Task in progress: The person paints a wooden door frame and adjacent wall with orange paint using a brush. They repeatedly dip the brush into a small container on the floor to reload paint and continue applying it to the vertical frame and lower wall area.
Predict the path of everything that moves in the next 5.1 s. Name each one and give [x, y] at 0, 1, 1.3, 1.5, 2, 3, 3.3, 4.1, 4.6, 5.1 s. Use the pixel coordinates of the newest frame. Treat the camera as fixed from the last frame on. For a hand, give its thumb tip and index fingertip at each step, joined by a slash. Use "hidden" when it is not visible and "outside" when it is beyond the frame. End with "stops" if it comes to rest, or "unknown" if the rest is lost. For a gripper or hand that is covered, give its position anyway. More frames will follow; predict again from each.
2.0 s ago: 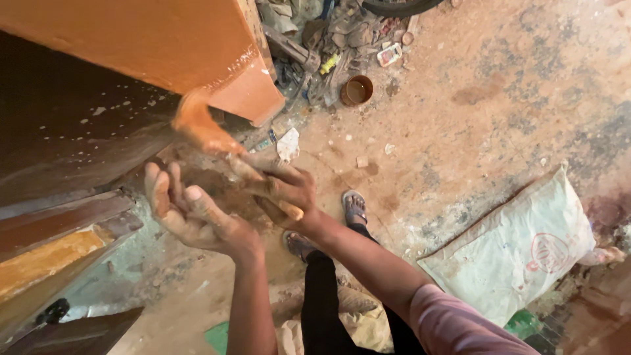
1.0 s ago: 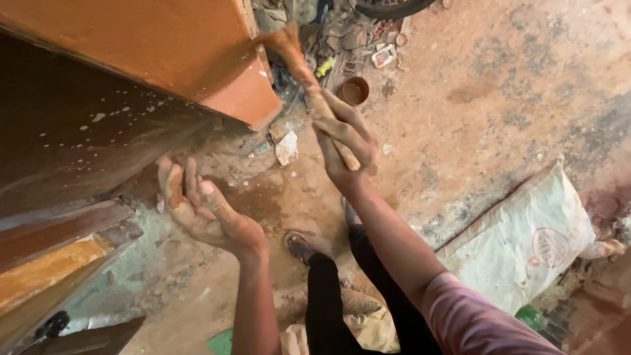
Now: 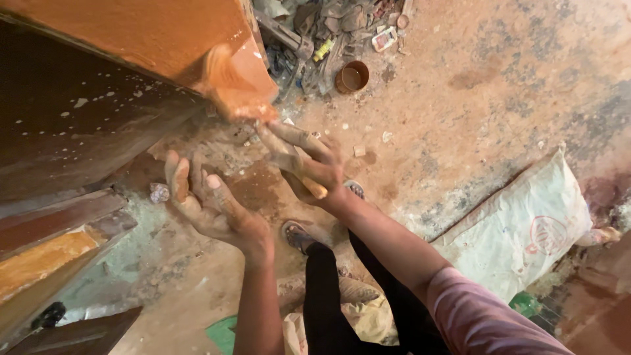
wide wooden paintbrush: [256, 116] [260, 112] [263, 108] [304, 72] [286, 69] [451, 95] [461, 74] [368, 62] [359, 77] [354, 76]
left hand: [211, 178]/[186, 165] [196, 191]/[175, 177] [192, 199]/[171, 187] [198, 197]/[177, 183] [210, 194]/[191, 180] [359, 200]/[350, 191] [377, 157]/[369, 150] [374, 96]/[366, 98] [366, 94]/[356, 95] [364, 91]/[355, 94]
right hand: [277, 159]/[270, 157] [267, 160]/[258, 143] [281, 146]/[277, 150] [308, 122]/[309, 119] [301, 117]/[300, 113] [484, 108]/[480, 104] [490, 77]/[488, 77] [378, 72]/[378, 66] [365, 93]/[354, 82] [358, 87]/[355, 79]

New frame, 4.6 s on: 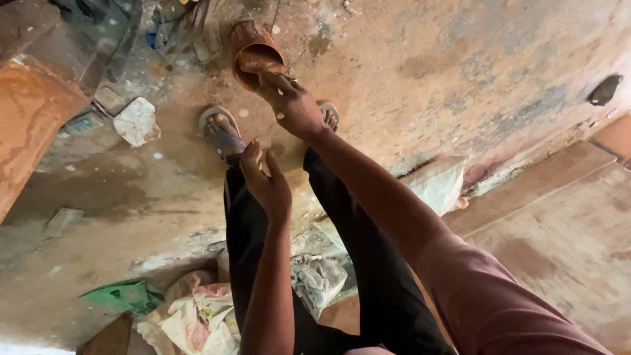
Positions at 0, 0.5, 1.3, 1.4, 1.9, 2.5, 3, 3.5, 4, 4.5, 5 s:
wide wooden paintbrush: [266, 73] [258, 65] [299, 88] [292, 87] [277, 103] [379, 141] hidden hidden hidden hidden hidden
left hand: [268, 146]/[253, 135] [267, 137]/[253, 128] [258, 128]/[244, 120] [256, 128]/[241, 121] [239, 132]/[210, 123] [277, 239]/[262, 224] outside unknown
right hand: [273, 102]/[257, 84] [264, 87]/[260, 77] [311, 103]/[311, 96] [305, 115]/[307, 106] [289, 133]/[286, 118] [427, 150]/[410, 132] unknown

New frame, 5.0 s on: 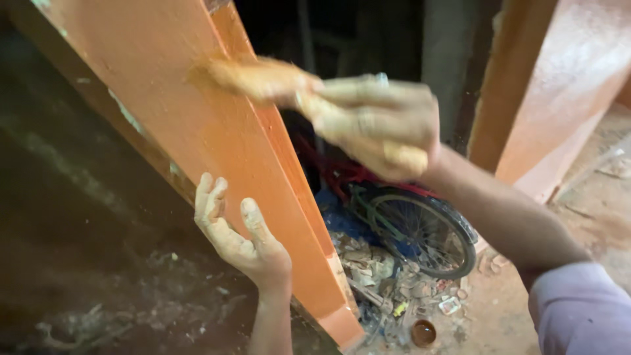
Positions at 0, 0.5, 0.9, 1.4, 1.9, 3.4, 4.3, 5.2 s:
wide wooden paintbrush: [291, 89] [257, 155] [225, 62] [172, 153] [131, 96] [257, 171] [286, 222] [258, 244]
left hand: [249, 202]/[225, 185] [198, 206]/[173, 185] [181, 192]/[163, 172] [156, 199]/[144, 181] [153, 213]/[136, 189] [195, 212]/[184, 198] [205, 227]/[192, 212] [187, 242]/[177, 222]
right hand: [327, 126]/[324, 113] [294, 199]/[278, 191] [226, 83]/[201, 62] [220, 202]/[202, 194] [198, 151]/[178, 148] [292, 208]/[272, 211] [325, 249]/[305, 250] [284, 282]/[267, 281]

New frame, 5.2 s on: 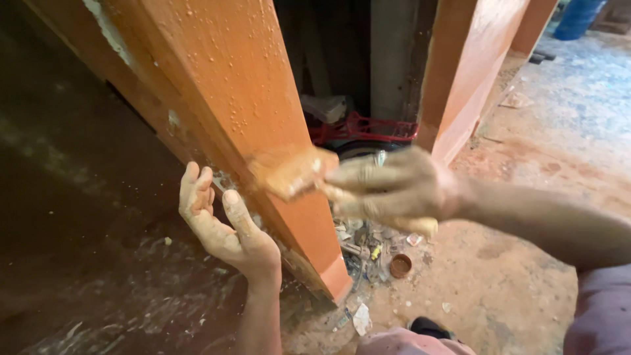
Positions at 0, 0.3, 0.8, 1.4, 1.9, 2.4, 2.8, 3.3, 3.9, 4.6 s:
wide wooden paintbrush: [314, 176] [336, 69] [354, 140] [335, 197] [320, 157] [401, 187] [479, 223] [489, 229] [462, 249] [465, 279]
left hand: [229, 192]/[207, 173] [249, 182]/[224, 163] [274, 169]/[252, 157] [263, 195]/[243, 182] [260, 202]/[237, 189] [331, 237]/[318, 225] [381, 270]/[376, 273] [410, 264]/[408, 271] [403, 261]/[394, 271] [402, 253]/[400, 266]
right hand: [351, 207]/[336, 208] [369, 124]/[366, 119] [391, 168]/[379, 162] [371, 211]/[362, 217] [356, 191]/[344, 191] [423, 207]/[424, 204] [508, 228]/[506, 224] [513, 230]/[511, 231] [480, 248]/[482, 253] [483, 278]/[486, 283]

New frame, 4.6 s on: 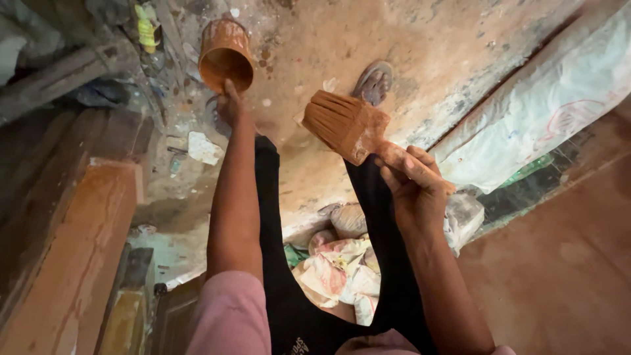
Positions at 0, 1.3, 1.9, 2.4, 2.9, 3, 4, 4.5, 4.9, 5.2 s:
small round orange paint container: [226, 57] outside hidden hidden hidden hidden hidden hidden hidden hidden
left hand: [216, 48]/[225, 62] outside/[540, 74] unknown

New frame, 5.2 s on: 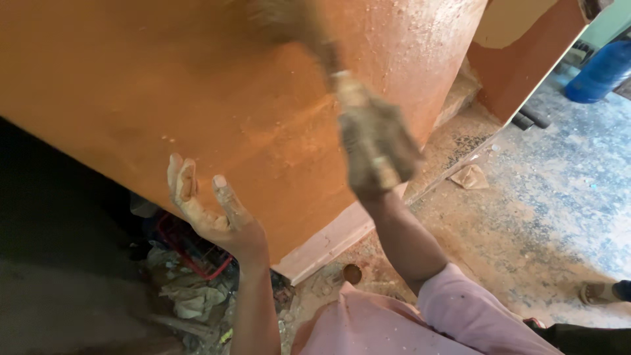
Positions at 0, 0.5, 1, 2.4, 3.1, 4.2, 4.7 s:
wide wooden paintbrush: [335, 71] [150, 191] [264, 106] [165, 174] [87, 181] [174, 201] [278, 171]
left hand: [220, 179]/[197, 165] [184, 190]/[144, 186] [220, 177]/[195, 160] [153, 207]/[125, 195] [107, 225]/[75, 209] [123, 242]/[103, 224] [150, 238]/[132, 222]
right hand: [349, 121]/[363, 93] [213, 247]/[198, 212] [288, 150]/[288, 142] [198, 225]/[180, 215] [140, 235]/[107, 238] [209, 240]/[191, 245] [293, 206]/[295, 202]

